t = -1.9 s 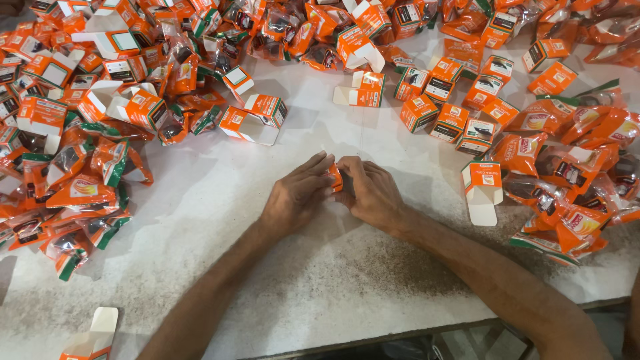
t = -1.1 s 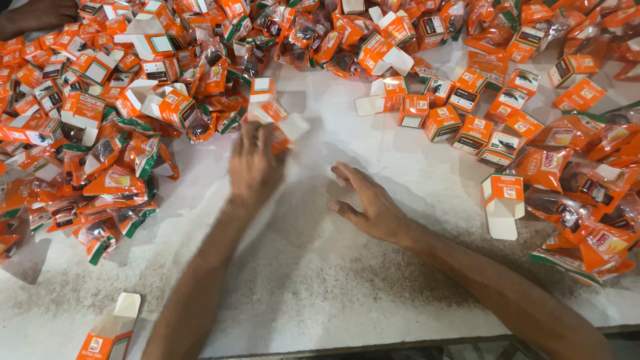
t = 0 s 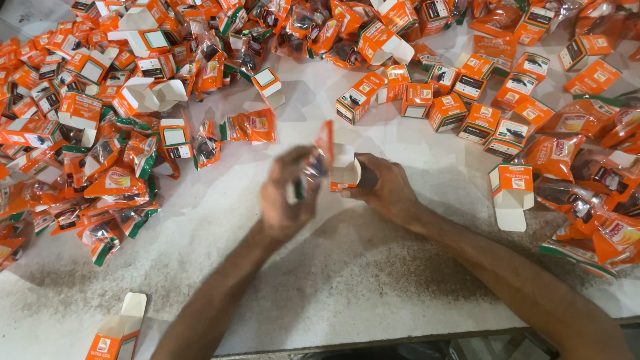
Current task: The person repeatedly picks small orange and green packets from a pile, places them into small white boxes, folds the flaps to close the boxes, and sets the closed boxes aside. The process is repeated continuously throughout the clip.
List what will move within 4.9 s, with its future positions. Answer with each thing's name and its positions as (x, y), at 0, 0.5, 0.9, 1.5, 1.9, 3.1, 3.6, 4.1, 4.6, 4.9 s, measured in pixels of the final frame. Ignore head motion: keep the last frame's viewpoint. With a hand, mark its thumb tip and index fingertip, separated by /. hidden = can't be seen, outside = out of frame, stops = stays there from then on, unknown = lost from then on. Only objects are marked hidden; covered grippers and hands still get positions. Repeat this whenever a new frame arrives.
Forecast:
small orange carton: (346, 172) (347, 170) (348, 168) (336, 173) (338, 172) (422, 118) stops
orange and green packet: (316, 165) (341, 172) (348, 170) hidden hidden hidden hidden hidden hidden hidden
small orange carton: (360, 97) (360, 97) (360, 97) (360, 97) (360, 97) (360, 97) (362, 157) (351, 166) (353, 171) (352, 171)
orange and green packet: (250, 127) (250, 127) (250, 127) (250, 127) (250, 127) (250, 127) (250, 127) (302, 136) (365, 175) (359, 172)
left hand: (317, 174)/(304, 161) (341, 191)/(346, 160) (338, 157)/(336, 143) (330, 169)/(338, 161) (332, 165)/(332, 146) (343, 135)/(338, 103) (303, 150)/(308, 131) (296, 154)/(293, 120) (354, 191)/(359, 166) (346, 172)/(346, 163)
right hand: (345, 195)/(355, 158) (340, 195)/(346, 156) (344, 191)/(351, 150) (349, 187)/(343, 156) (346, 189)/(344, 165) (371, 159)/(383, 132) (355, 178)/(366, 142) (345, 192)/(356, 141) (358, 199)/(360, 162) (352, 198)/(360, 162)

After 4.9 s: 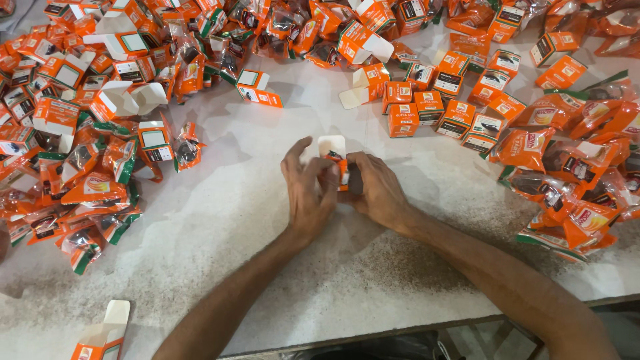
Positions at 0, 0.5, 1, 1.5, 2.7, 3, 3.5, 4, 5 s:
small orange carton: (397, 94) (397, 94) (397, 94) (397, 94) (434, 75) (443, 76) stops
small orange carton: (403, 120) (403, 120) (403, 120) (403, 120) (420, 102) (440, 102) stops
small orange carton: (370, 83) (370, 83) (370, 83) (370, 83) (369, 84) (384, 128) (338, 162) (353, 168) (335, 164)
orange and green packet: (187, 148) (187, 148) (187, 148) (187, 148) (187, 148) (187, 148) (225, 148) (339, 168) (334, 163)
left hand: (332, 171)/(331, 162) (324, 165)/(320, 164) (313, 163)/(327, 166) (323, 181)/(334, 162) (359, 112)/(348, 68) (372, 146)/(390, 114) (231, 166)/(233, 128) (341, 179)/(332, 175) (332, 158)/(333, 157)
right hand: (339, 197)/(346, 160) (335, 198)/(346, 152) (340, 196)/(333, 168) (335, 195)/(349, 168) (410, 115)/(434, 79) (371, 150)/(399, 100) (343, 182)/(342, 145) (343, 190)/(343, 163) (338, 190)/(346, 144)

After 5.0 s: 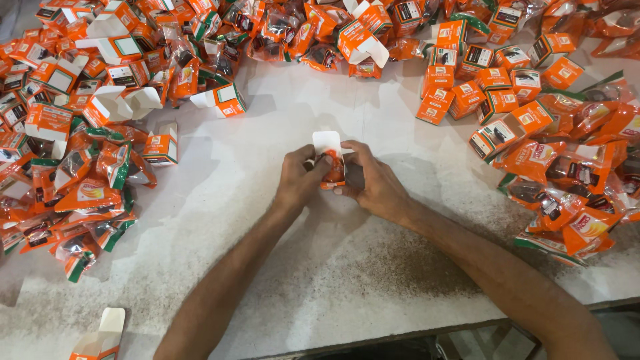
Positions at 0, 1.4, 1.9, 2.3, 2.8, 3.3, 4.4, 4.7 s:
small orange carton: (332, 166) (336, 172) (403, 102) (409, 82) stops
small orange carton: (224, 100) (224, 100) (224, 100) (342, 149) (303, 171) (293, 159) (348, 167) (335, 174)
orange and green packet: (322, 57) (322, 57) (322, 57) (322, 57) (327, 56) (273, 140) (331, 163) (337, 176)
left hand: (329, 160)/(330, 159) (332, 193)/(330, 178) (273, 137)/(270, 102) (325, 143)/(341, 129) (339, 91)/(342, 55) (268, 144)/(264, 135) (328, 186)/(322, 156) (333, 185)/(333, 164)
right hand: (336, 193)/(343, 146) (335, 189)/(350, 159) (374, 144)/(390, 103) (353, 174)/(355, 123) (333, 186)/(335, 138) (308, 173)/(290, 166) (341, 190)/(342, 154) (331, 204)/(336, 154)

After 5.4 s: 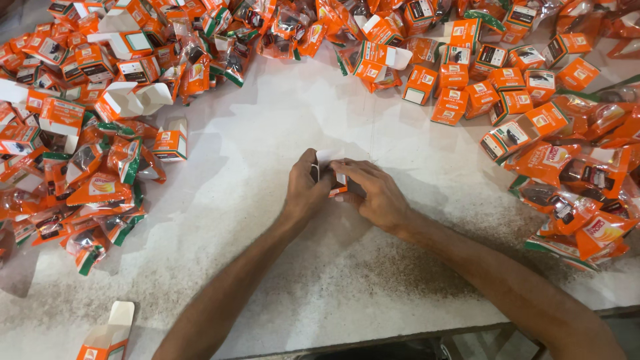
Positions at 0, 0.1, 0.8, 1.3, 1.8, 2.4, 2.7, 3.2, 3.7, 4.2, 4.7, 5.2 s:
small orange carton: (334, 175) (334, 177) (337, 176) (348, 163) (428, 101) stops
small orange carton: (384, 57) (384, 57) (384, 57) (384, 57) (384, 57) (425, 97) (349, 151) (339, 166) (337, 167) (333, 172) (339, 173) (342, 172)
orange and green packet: (374, 75) (374, 75) (374, 75) (374, 75) (380, 73) (363, 96) (302, 147) (335, 168) (335, 167) (331, 167) hidden hidden
left hand: (330, 171)/(327, 168) (324, 175)/(327, 169) (334, 184)/(332, 173) (328, 195)/(329, 171) (380, 73)/(382, 46) (366, 125)/(370, 107) (307, 161)/(302, 141) (341, 192)/(336, 169) (332, 169)/(317, 143) (319, 166)/(327, 161) (331, 177)/(334, 155) (336, 193)/(334, 180)
right hand: (338, 200)/(332, 165) (339, 199)/(332, 168) (335, 194)/(351, 168) (346, 176)/(340, 157) (381, 133)/(399, 106) (388, 127)/(410, 105) (343, 177)/(348, 144) (338, 193)/(339, 166) (332, 195)/(339, 155) (348, 188)/(338, 159) (342, 189)/(351, 156) (340, 191)/(342, 154)

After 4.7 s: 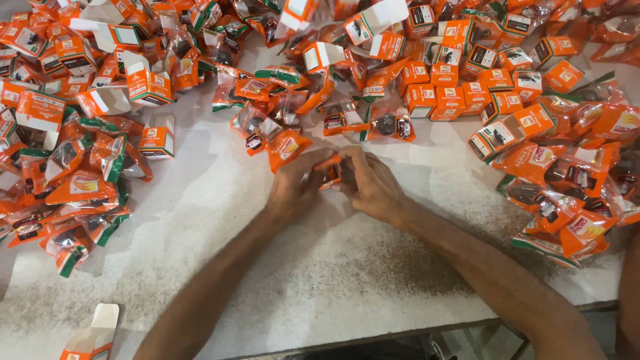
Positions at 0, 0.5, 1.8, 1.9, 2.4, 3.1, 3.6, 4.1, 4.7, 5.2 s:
small orange carton: (331, 172) (333, 170) (433, 151) stops
small orange carton: hidden hidden (407, 123) (379, 136) (338, 184) (323, 178) (324, 177) (328, 181) (331, 173) (407, 104)
orange and green packet: (390, 124) (390, 124) hidden hidden (323, 190) (325, 180) (325, 179) hidden hidden hidden
small orange carton: hidden hidden (211, 190) (211, 190) (211, 190) (211, 190) (211, 190) (211, 190) (211, 190) (321, 205)
orange and green packet: hidden hidden hidden hidden (276, 150) (276, 150) (276, 150) (276, 150) (276, 150) (288, 163)
left hand: (322, 175)/(326, 154) (328, 192)/(326, 179) (382, 166)/(388, 142) (352, 166)/(360, 147) (323, 204)/(319, 194) (319, 174)/(316, 170) (316, 169)/(317, 170) (324, 199)/(324, 177) (302, 202)/(308, 180) (299, 197)/(305, 190)
right hand: (334, 188)/(342, 154) (331, 190)/(333, 152) (395, 152)/(416, 111) (369, 163)/(380, 123) (332, 205)/(332, 173) (328, 200)/(338, 158) (334, 198)/(326, 172) (330, 195)/(343, 170) (342, 185)/(339, 167) (319, 220)/(316, 175)

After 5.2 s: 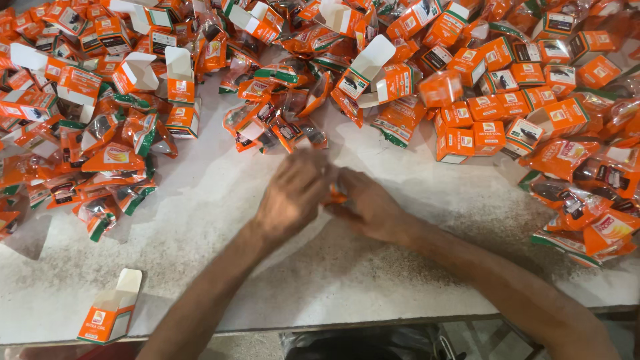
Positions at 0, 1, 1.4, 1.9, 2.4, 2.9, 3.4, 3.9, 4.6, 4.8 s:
small orange carton: (335, 193) (346, 160) (343, 168) (338, 166) (338, 166) (343, 167) (375, 130) hidden hidden hidden
orange and green packet: (306, 150) (343, 175) (349, 173) hidden hidden hidden hidden hidden hidden hidden
small orange carton: (362, 70) (362, 70) (362, 70) (362, 70) (362, 70) (362, 70) (362, 70) (444, 90) (336, 164) (335, 161)
orange and green packet: (398, 120) (398, 120) (398, 120) (398, 120) (398, 120) (398, 120) (398, 126) (399, 132) (293, 145) (340, 175)
left hand: (314, 184)/(320, 177) (333, 193)/(338, 163) (344, 166)/(332, 145) (338, 163)/(342, 155) (333, 159)/(329, 155) (337, 177)/(334, 165) (332, 161)/(335, 138) (391, 143)/(393, 111) (292, 160)/(278, 135) (323, 186)/(331, 167)
right hand: (332, 208)/(332, 164) (342, 197)/(351, 165) (343, 195)/(352, 154) (343, 190)/(340, 160) (341, 186)/(345, 163) (341, 186)/(355, 157) (365, 142)/(385, 108) (421, 108)/(436, 92) (335, 187)/(341, 150) (340, 192)/(340, 156)

